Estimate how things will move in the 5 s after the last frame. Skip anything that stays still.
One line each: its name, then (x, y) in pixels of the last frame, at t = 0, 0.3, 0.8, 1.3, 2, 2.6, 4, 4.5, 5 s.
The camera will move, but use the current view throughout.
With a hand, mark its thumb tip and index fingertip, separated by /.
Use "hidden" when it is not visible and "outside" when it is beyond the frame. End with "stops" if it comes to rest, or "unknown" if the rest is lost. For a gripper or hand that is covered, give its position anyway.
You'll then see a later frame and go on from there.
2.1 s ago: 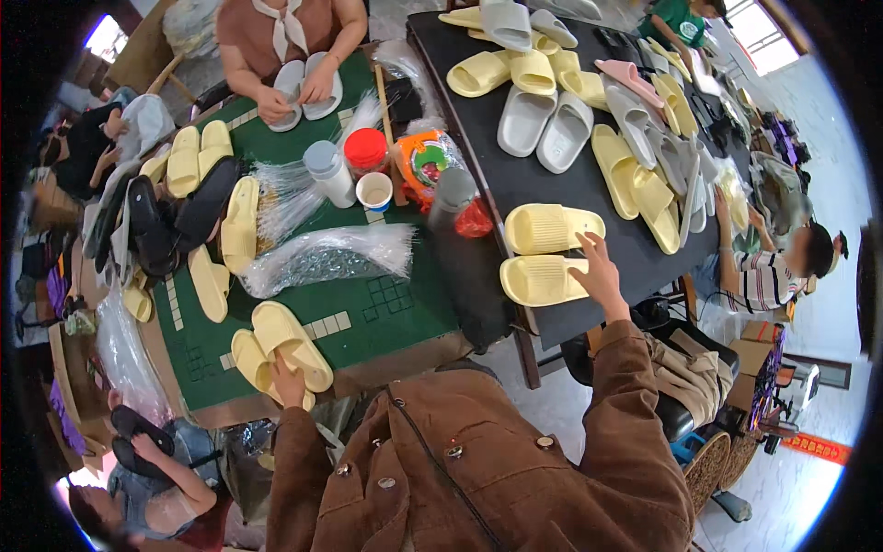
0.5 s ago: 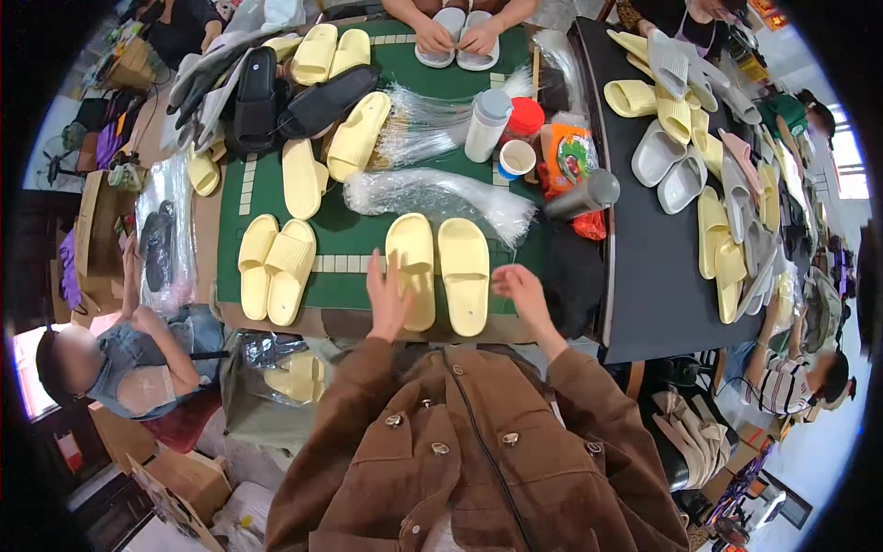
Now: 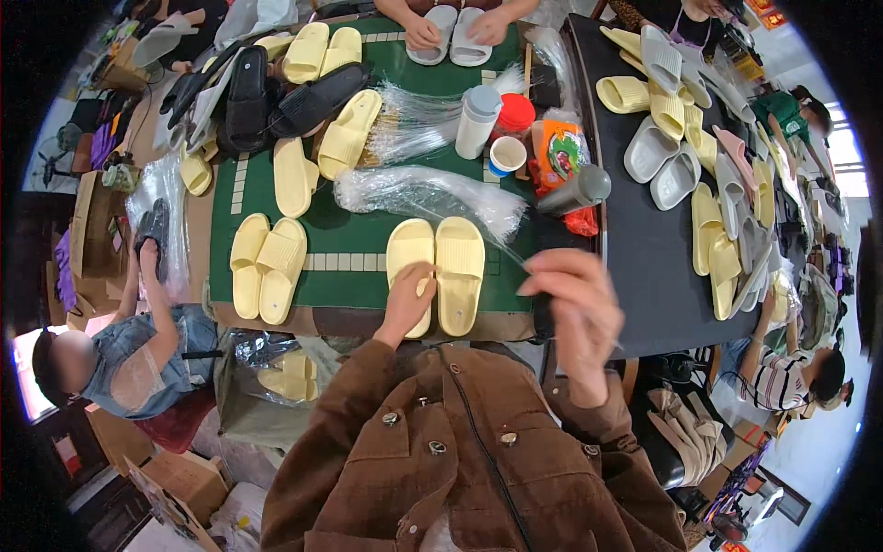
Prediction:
yellow slipper: (459, 273) (459, 273) (459, 273) (459, 273) (460, 268) (460, 282) (465, 289) stops
thin threading wire: (513, 257) (444, 303) (474, 303) (437, 294) hidden hidden hidden hidden hidden
left hand: (436, 285)/(436, 271) (436, 290)/(450, 283) (360, 279)/(360, 273) (410, 294)/(410, 290) (442, 283)/(432, 282) (447, 292)/(435, 297) (454, 305)/(437, 285) (426, 293)/(426, 291) (423, 283)/(427, 284)
right hand: (544, 294)/(525, 276) (467, 314)/(452, 308) (502, 312)/(492, 303) (461, 299)/(461, 290) (437, 284)/(442, 278) (469, 256)/(468, 250) (428, 256)/(426, 252) (428, 250)/(428, 252) (435, 254)/(430, 252)

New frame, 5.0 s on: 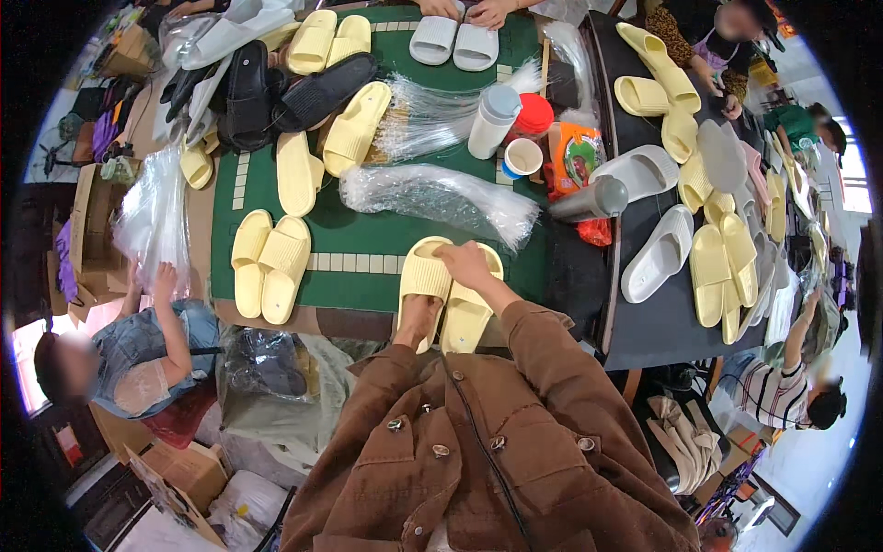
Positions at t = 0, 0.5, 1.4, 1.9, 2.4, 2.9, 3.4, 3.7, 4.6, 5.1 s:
gray slipper: (635, 174) (635, 174) (635, 174) (635, 174) (635, 174) (635, 174) (635, 174) (635, 174) (653, 250) (642, 296)
gray slipper: (658, 254) (658, 254) (658, 254) (658, 254) (658, 254) (658, 254) (658, 254) (658, 254) (686, 267) (672, 318)
left hand: (429, 285)/(433, 286) (428, 280)/(431, 278) (429, 286)/(431, 284) (429, 289)/(432, 288) (423, 286)/(427, 289) (422, 290)/(424, 295) (420, 300)/(422, 300) (421, 303)/(421, 300) (444, 331)/(452, 293) (444, 321)/(447, 297)
right hand: (442, 257)/(437, 255) (434, 266)/(435, 259) (467, 245)/(471, 239) (459, 248)/(460, 232) (439, 254)/(434, 243) (462, 255)/(456, 241) (695, 311)/(696, 296) (650, 249)/(663, 227) (678, 252)/(677, 249) (655, 312)/(661, 297)

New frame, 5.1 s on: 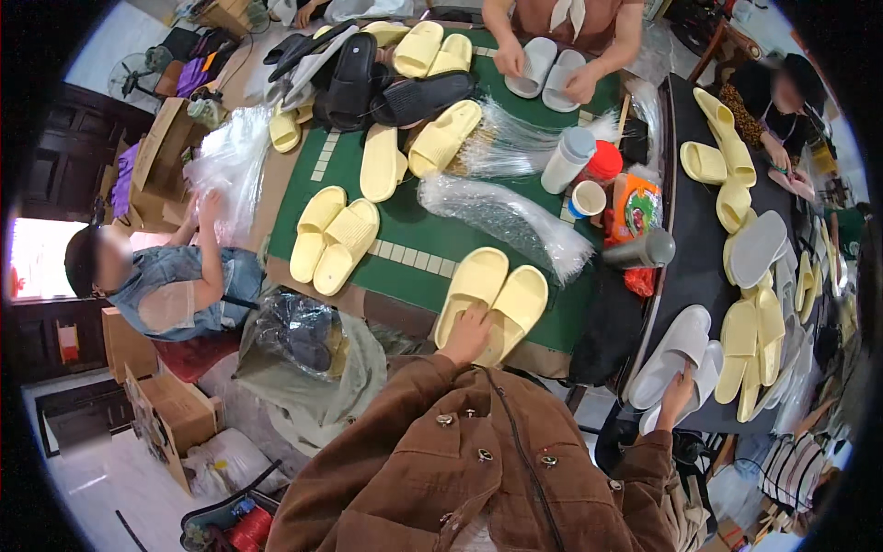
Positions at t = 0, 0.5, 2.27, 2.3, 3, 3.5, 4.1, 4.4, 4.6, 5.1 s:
yellow slipper: (469, 295) (345, 246) (329, 246) stops
yellow slipper: (512, 315) (380, 256) (364, 255) stops
gray slipper: (671, 355) (651, 356) (474, 279) (474, 279) (474, 279) (474, 279) (475, 279) (473, 276) (472, 275) (475, 285)
gray slipper: (694, 382) (682, 370) (519, 302) (519, 302) (519, 302) (519, 302) (521, 298) (518, 297) (517, 297) (516, 312)
thin threading wire: hidden hidden (543, 303) (533, 307) (500, 327) (488, 331) hidden hidden hidden hidden
left hand: (483, 334)/(492, 312) (371, 265)/(367, 253) (477, 322)/(485, 314) (480, 327)/(490, 320) (433, 288)/(447, 283) (450, 315)/(446, 304) (495, 334)/(479, 284) (494, 304)/(483, 283) (498, 299)/(485, 290) (494, 315)/(486, 304)
right hand: (679, 374)/(688, 361) (663, 376)/(666, 372) (586, 318)/(582, 301) (574, 318)/(569, 302) (550, 344)/(536, 338) (530, 336)/(523, 329) (492, 310)/(507, 296) (490, 311)/(500, 298) (506, 315)/(505, 305) (515, 267)/(527, 248)

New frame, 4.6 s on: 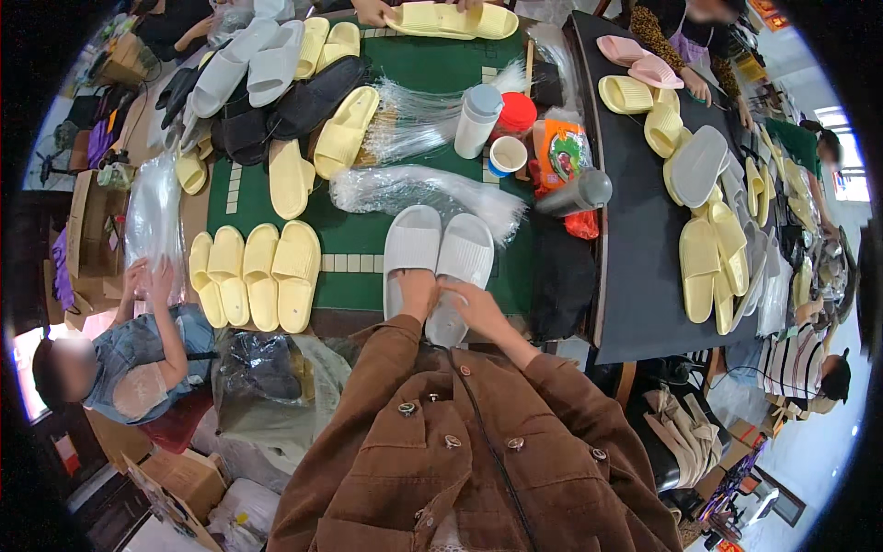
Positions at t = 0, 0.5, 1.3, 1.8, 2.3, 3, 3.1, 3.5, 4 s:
gray slipper: (411, 262) (417, 272) (420, 277) (423, 273) (432, 268) (400, 261) (381, 266) (371, 266) (361, 275)
gray slipper: (461, 275) (465, 289) (469, 289) (466, 289) (474, 287) (432, 277) (409, 279) (402, 281) (401, 275)
yellow slipper: (697, 266) (697, 266) (697, 266) (697, 266) (697, 266) (685, 264) (665, 269) (622, 307) (630, 301)
yellow slipper: (727, 246) (727, 246) (727, 246) (727, 246) (727, 246) (727, 246) (727, 246) (663, 267) (653, 263)
thin threading wire: hidden hidden hidden hidden hidden (647, 313) (632, 325) hidden hidden
left hand: (444, 279)/(430, 273) (445, 296)/(434, 286) (449, 301)/(441, 282) (419, 300)/(423, 287) (455, 282)/(455, 247) (397, 276)/(422, 250) (382, 275)/(405, 248) (373, 281)/(391, 252) (404, 322)/(392, 291)
right hand: (456, 294)/(452, 284) (453, 243)/(461, 220) (443, 241)/(448, 239) (476, 245)/(476, 245) (583, 263)/(577, 263) (697, 259)/(693, 267) (684, 270)/(678, 278) (633, 313)/(629, 311) (654, 304)/(663, 286)

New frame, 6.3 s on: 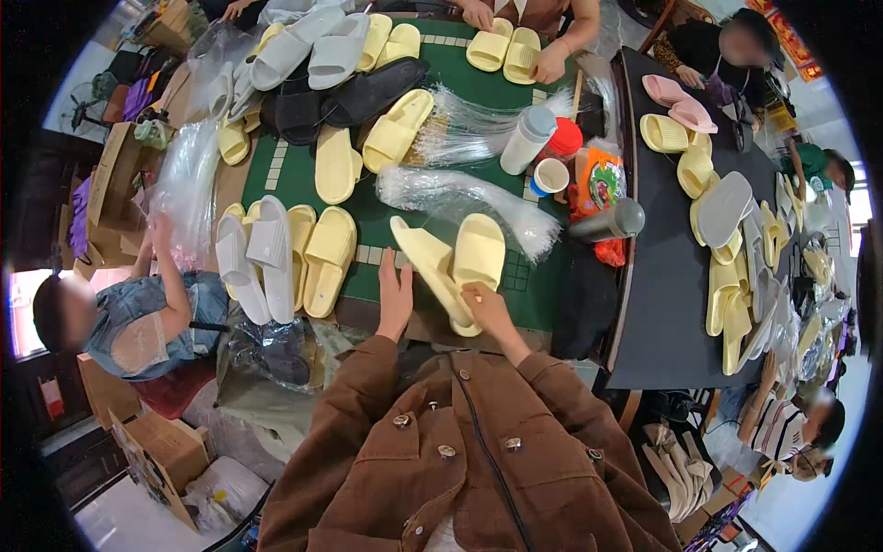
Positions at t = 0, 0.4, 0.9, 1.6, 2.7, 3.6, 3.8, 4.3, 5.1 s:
yellow slipper: (430, 269) (432, 255) (414, 278) (430, 279) (429, 275) (431, 273) (440, 283) stops
yellow slipper: (476, 269) (475, 272) (477, 273) (479, 274) (480, 268) (482, 268) (487, 289) (489, 299) (487, 302)
left hand: (408, 267)/(394, 246) (450, 266)/(420, 231) (401, 292)/(394, 252) (429, 286)/(423, 263) (440, 304)/(431, 283) (463, 281)/(451, 276) (471, 293)/(458, 288) (473, 301)/(466, 276) (458, 316)/(454, 301)
right hand: (471, 292)/(469, 286) (488, 292)/(479, 283) (494, 265)/(478, 246) (497, 261)/(490, 260) (472, 298)/(475, 274) (485, 285)/(480, 281) (490, 243)/(490, 235) (476, 244)/(474, 244) (486, 248)/(487, 247)

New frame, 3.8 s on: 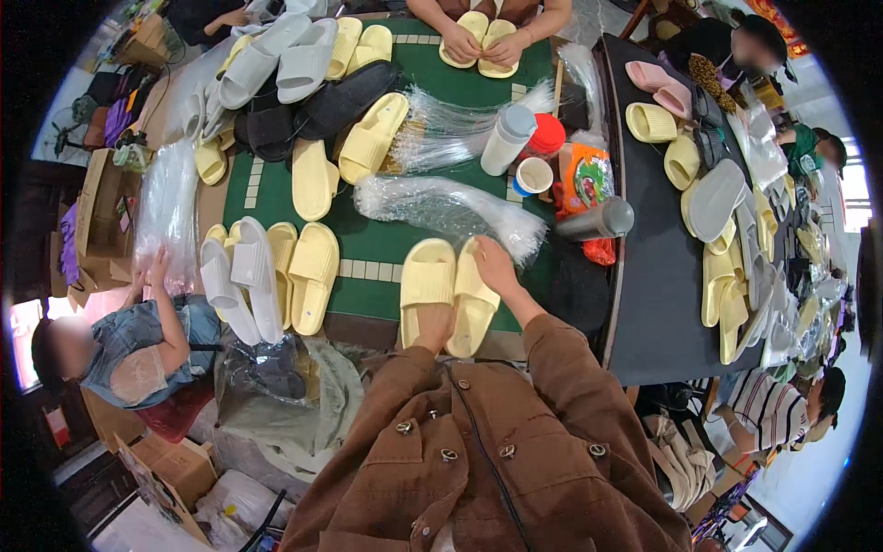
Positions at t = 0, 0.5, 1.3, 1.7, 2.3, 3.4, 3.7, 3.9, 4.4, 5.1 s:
yellow slipper: (426, 293) (430, 296) (429, 291) (428, 291) (426, 296) (353, 293) (353, 289) (353, 288) (353, 289) (358, 295)
yellow slipper: (475, 295) (477, 305) (475, 310) (473, 309) (476, 306) (405, 301) stops
yellow slipper: (716, 284) (716, 284) (716, 284) (716, 284) (716, 284) (706, 273) (690, 295) (661, 319) (639, 320) (633, 320)
yellow slipper: (733, 322) (733, 322) (733, 322) (733, 322) (733, 322) (733, 322) (733, 322) (712, 296) (685, 293) (667, 306)
thin threading wire: hidden hidden hidden (460, 274) (563, 312) (628, 326) hidden hidden hidden hidden
left hand: (459, 300)/(445, 295) (462, 308)/(453, 283) (446, 326)/(441, 311) (461, 283)/(462, 268) (462, 300)/(454, 260) (373, 312)/(378, 277) (374, 311)/(376, 275) (375, 311)/(376, 276) (377, 311)/(377, 276) (392, 319)/(370, 311)
right hand: (475, 249)/(474, 240) (460, 250)/(459, 250) (470, 255)/(472, 254) (464, 275)/(466, 271) (615, 296)/(612, 296) (703, 275)/(701, 268) (692, 308)/(684, 304) (663, 341)/(655, 338) (672, 332)/(679, 321) (649, 323)/(660, 315)

